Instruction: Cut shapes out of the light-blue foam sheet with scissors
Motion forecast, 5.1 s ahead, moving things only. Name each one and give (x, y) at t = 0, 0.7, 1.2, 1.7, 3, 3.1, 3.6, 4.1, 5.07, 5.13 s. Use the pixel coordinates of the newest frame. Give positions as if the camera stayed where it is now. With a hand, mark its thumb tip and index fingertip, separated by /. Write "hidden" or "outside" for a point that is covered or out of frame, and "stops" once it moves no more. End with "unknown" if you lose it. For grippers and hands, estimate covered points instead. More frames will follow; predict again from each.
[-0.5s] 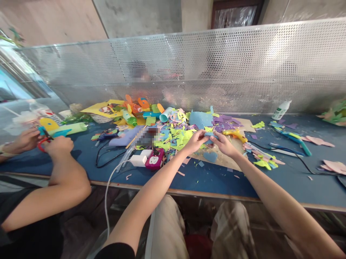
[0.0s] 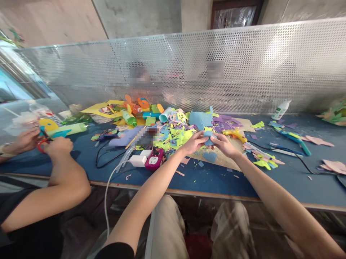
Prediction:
left hand: (210, 138)/(211, 138) (209, 138)/(211, 136) (210, 137)/(208, 137) (210, 140)/(211, 139) (212, 137)/(207, 137) (212, 137)/(208, 137) (212, 140)/(211, 138) (209, 136)/(207, 134) (201, 127)/(202, 136) (205, 129)/(203, 136)
right hand: (211, 138)/(211, 142) (210, 139)/(208, 141) (210, 138)/(209, 141) (209, 140)/(209, 143) (211, 139)/(215, 141) (212, 139)/(215, 141) (215, 139)/(216, 142) (212, 137)/(212, 135) (216, 133)/(210, 130) (215, 134)/(209, 131)

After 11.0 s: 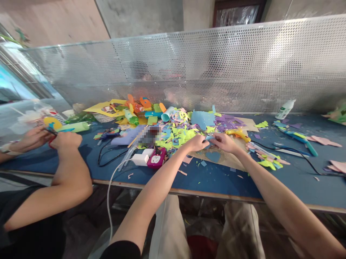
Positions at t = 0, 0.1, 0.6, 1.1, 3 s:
left hand: (208, 143)/(201, 143) (208, 144)/(201, 143) (208, 143)/(201, 144) (209, 142)/(202, 144) (209, 134)/(206, 139)

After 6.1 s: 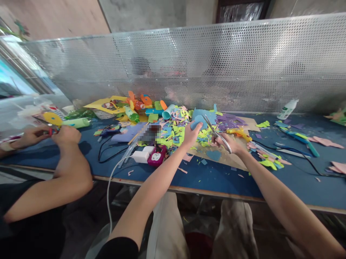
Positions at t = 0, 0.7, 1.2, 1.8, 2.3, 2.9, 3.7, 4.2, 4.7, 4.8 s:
light-blue foam piece: (198, 122) (202, 126) (202, 127) (202, 128) (202, 128) (203, 128) (208, 126) (199, 121) (201, 123) (201, 123)
silver metal scissors: (217, 133) (214, 133) (214, 134) (214, 133) (215, 133) (219, 129) (225, 125) (216, 133) stops
left hand: (203, 123)/(199, 130) (206, 125)/(207, 128) (204, 127)/(205, 131) (207, 125)/(206, 131) (207, 126)/(207, 131) (209, 128)/(207, 130) (213, 131)/(208, 134) (205, 124)/(202, 135) stops
right hand: (217, 140)/(217, 144) (215, 139)/(215, 146) (213, 139)/(214, 144) (214, 140)/(215, 145) (217, 139)/(218, 146) (214, 133)/(220, 140) (216, 131)/(218, 131) (211, 138)/(215, 141) (212, 140)/(217, 144) (213, 141)/(217, 144)

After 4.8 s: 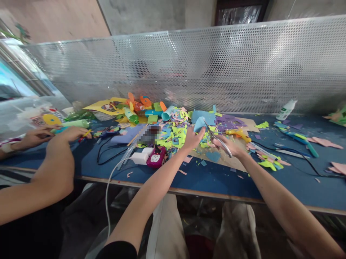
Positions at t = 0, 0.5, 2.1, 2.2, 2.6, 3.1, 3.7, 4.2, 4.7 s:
light-blue foam piece: (200, 124) (201, 125) (198, 126) (198, 126) (198, 125) (199, 125) (198, 123) (210, 134) (208, 125)
silver metal scissors: (216, 137) (216, 138) hidden (214, 138) (215, 138) (215, 138) (218, 132) (230, 123) (229, 126)
left hand: (205, 128)/(201, 137) (207, 129)/(202, 138) (205, 126)/(203, 137) (205, 127)/(203, 138) (205, 127)/(203, 138) (205, 128)/(204, 138) (205, 125)/(201, 136) (215, 139)/(205, 146) (211, 131)/(209, 132)

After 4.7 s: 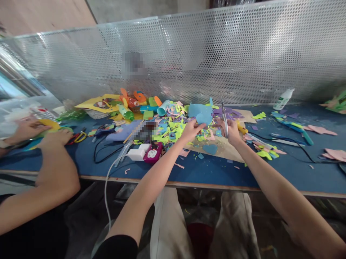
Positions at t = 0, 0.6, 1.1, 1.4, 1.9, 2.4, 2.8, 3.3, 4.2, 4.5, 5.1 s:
light-blue foam piece: (204, 118) (214, 120) (210, 122) (209, 122) (207, 126) (206, 125) (205, 121) (202, 118) (207, 122) (207, 123) (200, 115)
small light-blue foam cutout: (210, 149) (212, 147) (208, 125) (207, 124) (207, 127) (206, 126) (205, 122) (202, 118) (206, 122) (206, 123) (200, 116)
silver metal scissors: (225, 119) (228, 116) (224, 118) (222, 119) (217, 119) (222, 120) (221, 120) (222, 120) (224, 120) (222, 120) (230, 116)
left hand: (207, 125)/(205, 125) (210, 151)/(207, 146) (207, 127)/(204, 127) (205, 126)/(201, 122) (206, 130)/(203, 125) (205, 127)/(199, 133) (206, 126)/(204, 126) (202, 120)/(202, 123) (206, 125)/(205, 126) (205, 125)/(205, 126) (199, 119)/(199, 123)

